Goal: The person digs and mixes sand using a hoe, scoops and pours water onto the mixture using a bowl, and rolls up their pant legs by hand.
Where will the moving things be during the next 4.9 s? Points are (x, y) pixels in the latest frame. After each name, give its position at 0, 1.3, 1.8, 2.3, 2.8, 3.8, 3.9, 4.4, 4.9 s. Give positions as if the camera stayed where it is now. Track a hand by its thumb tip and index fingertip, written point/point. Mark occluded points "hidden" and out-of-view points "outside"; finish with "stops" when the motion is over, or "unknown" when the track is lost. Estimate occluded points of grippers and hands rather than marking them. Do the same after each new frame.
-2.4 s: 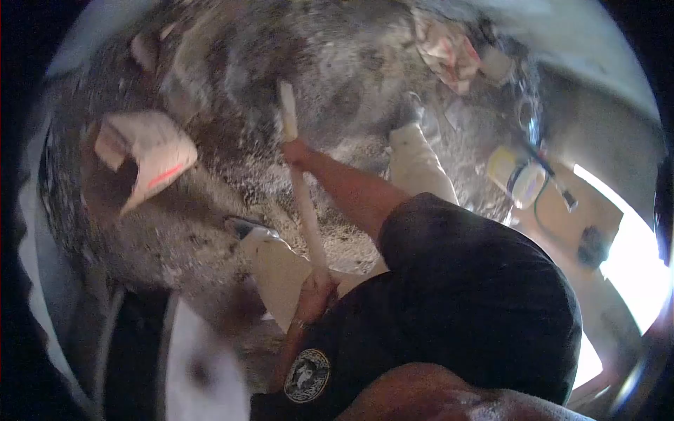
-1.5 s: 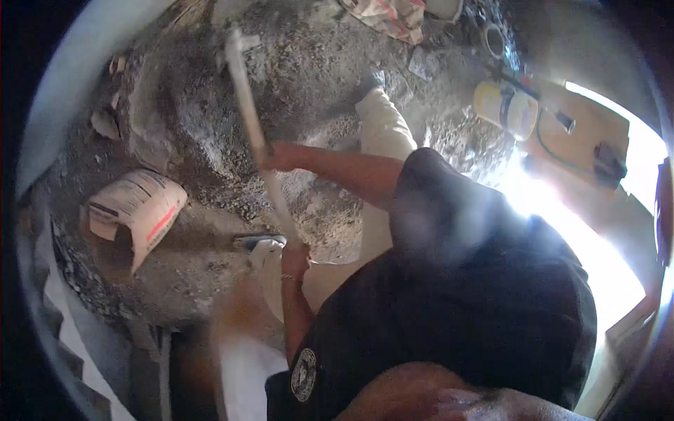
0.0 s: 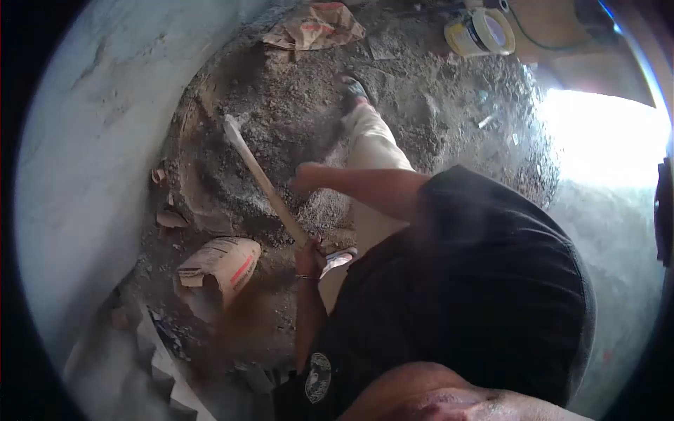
wooden-handled hoe: (263, 181) (323, 169) (299, 203) (292, 162) (290, 166) (310, 194) (317, 194) (319, 206) (302, 143)
left hand: (317, 240)/(315, 245) (334, 239)/(337, 237) (343, 306)/(342, 300) (321, 241)/(317, 240) (245, 229)/(258, 217) (328, 264)/(326, 262) (331, 271)/(331, 270) (342, 313)/(337, 299) (331, 229)/(324, 230)
right hand: (299, 184)/(304, 182) (295, 167)/(297, 171) (254, 206)/(259, 210) (250, 163)/(254, 167) (265, 160)/(271, 166) (277, 192)/(281, 197) (290, 188)/(293, 194) (288, 203)/(297, 205) (251, 150)/(256, 153)

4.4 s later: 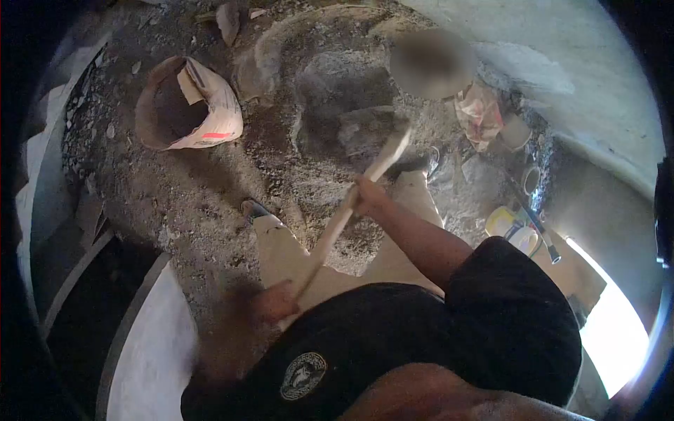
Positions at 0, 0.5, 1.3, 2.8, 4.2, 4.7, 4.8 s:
wooden-handled hoe: (353, 198) (391, 146) (300, 203) (500, 169) stops
left hand: (306, 304)/(304, 284) (336, 220)/(328, 213) (231, 289)/(223, 286) (199, 305)/(196, 296) outside outside outside
right hand: (360, 174)/(357, 182) (392, 111)/(388, 115) (298, 189)/(295, 195) (388, 361)/(388, 362) (348, 405)/(348, 402) (357, 395)/(354, 394) (361, 393)/(359, 391)

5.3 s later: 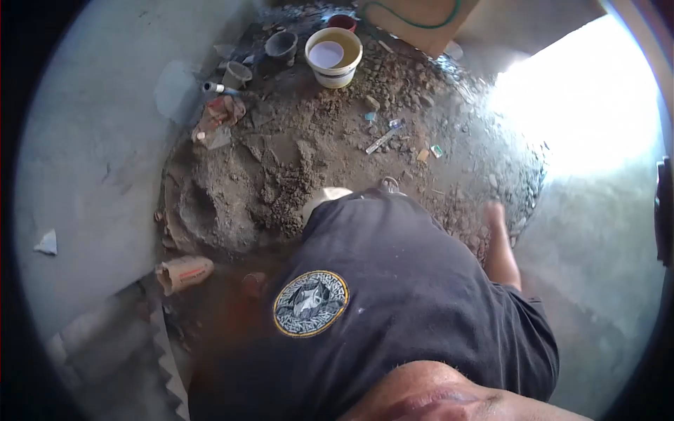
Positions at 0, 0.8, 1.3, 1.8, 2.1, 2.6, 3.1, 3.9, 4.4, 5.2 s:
gray bucket-like bowl: (281, 45) (281, 45) (281, 45) (286, 50) (274, 43) (262, 46) (281, 41) (335, 47) (322, 45) (327, 43)
left hand: (264, 276)/(262, 280) (206, 113)/(207, 119) (211, 70)/(208, 75) (198, 73)/(196, 82) (195, 63)/(192, 69) (201, 82)/(200, 84) (208, 71)/(207, 78) (209, 65)/(207, 72) (208, 65)/(207, 72) (203, 71)/(203, 77)
right hand: (486, 205)/(489, 204) (417, 108)/(419, 109) (309, 34)/(315, 36) (297, 45)/(304, 44) (281, 37)/(283, 42) (273, 38)/(275, 39) (299, 38)/(300, 40) (346, 51)/(353, 52) (332, 45)/(338, 48) (339, 50)/(341, 51)

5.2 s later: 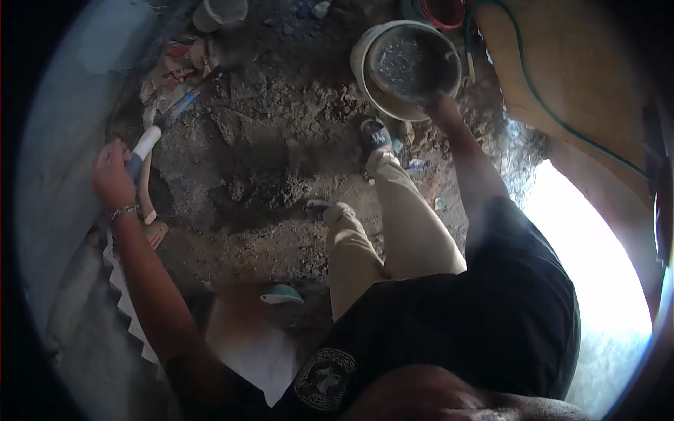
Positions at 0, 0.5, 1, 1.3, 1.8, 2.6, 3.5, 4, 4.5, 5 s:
gray bucket-like bowl: (411, 63) (367, 78) (66, 253) (91, 232) (77, 236) (68, 173) (386, 72) (398, 70) (402, 69) (98, 99)
left hand: (117, 142)/(122, 148) (305, 260)/(312, 253) (334, 268)/(344, 269) (326, 272)/(337, 270) (305, 284)/(315, 283) (320, 276)/(328, 277) (330, 259)/(329, 257) (379, 230)/(379, 227) (365, 244)/(368, 239) (333, 254)/(340, 253)
right hand: (425, 98)/(425, 94) (441, 97)/(430, 95) (101, 307)/(92, 296) (96, 260)/(95, 251) (92, 259)/(89, 253) (111, 200)/(110, 191) (414, 98)/(428, 73) (428, 83)/(430, 77) (455, 89)/(447, 89) (124, 140)/(123, 128)

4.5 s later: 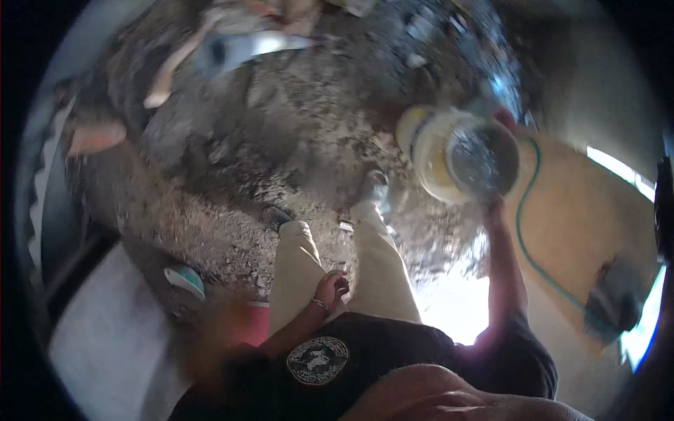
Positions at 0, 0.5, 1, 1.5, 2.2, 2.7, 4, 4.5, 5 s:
gray bucket-like bowl: (481, 159) outside hidden hidden hidden hidden (458, 153) (430, 176) (186, 140)
left hand: (343, 279)/(346, 276) (303, 274)/(312, 277) (267, 278)/(278, 279) (256, 281)/(265, 281) (252, 279)/(262, 279) (276, 277)/(286, 276) (346, 272)/(355, 275) (314, 275)/(324, 279) (285, 281)/(296, 283)
right hand: (491, 193)/(486, 190) (518, 41)/(493, 19) unknown

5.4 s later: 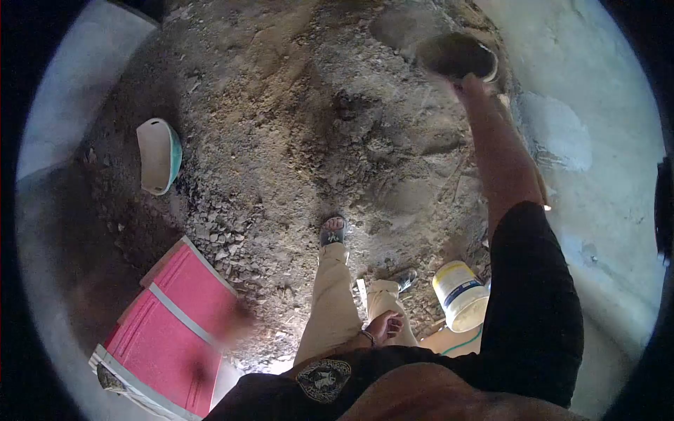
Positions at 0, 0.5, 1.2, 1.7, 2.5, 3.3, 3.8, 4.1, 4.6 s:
gray bucket-like bowl: (458, 60) (466, 28) (493, 22) (483, 103) (483, 317) (477, 314) stops
left hand: (395, 312)/(402, 317) (390, 307)/(398, 312) (394, 309)/(401, 314) (401, 319)/(406, 325) (389, 304)/(388, 297) (322, 256)/(321, 254) (321, 274)/(315, 271) (303, 288)/(300, 286) (374, 274)/(373, 270)
right hand: (466, 68)/(462, 69) (474, 34)/(484, 40) (503, 31)/(520, 41) (485, 132)/(476, 128) (476, 324)/(473, 321) (342, 260)/(343, 255) (348, 281)/(349, 276) (343, 286)/(346, 286) (363, 296)/(361, 292)

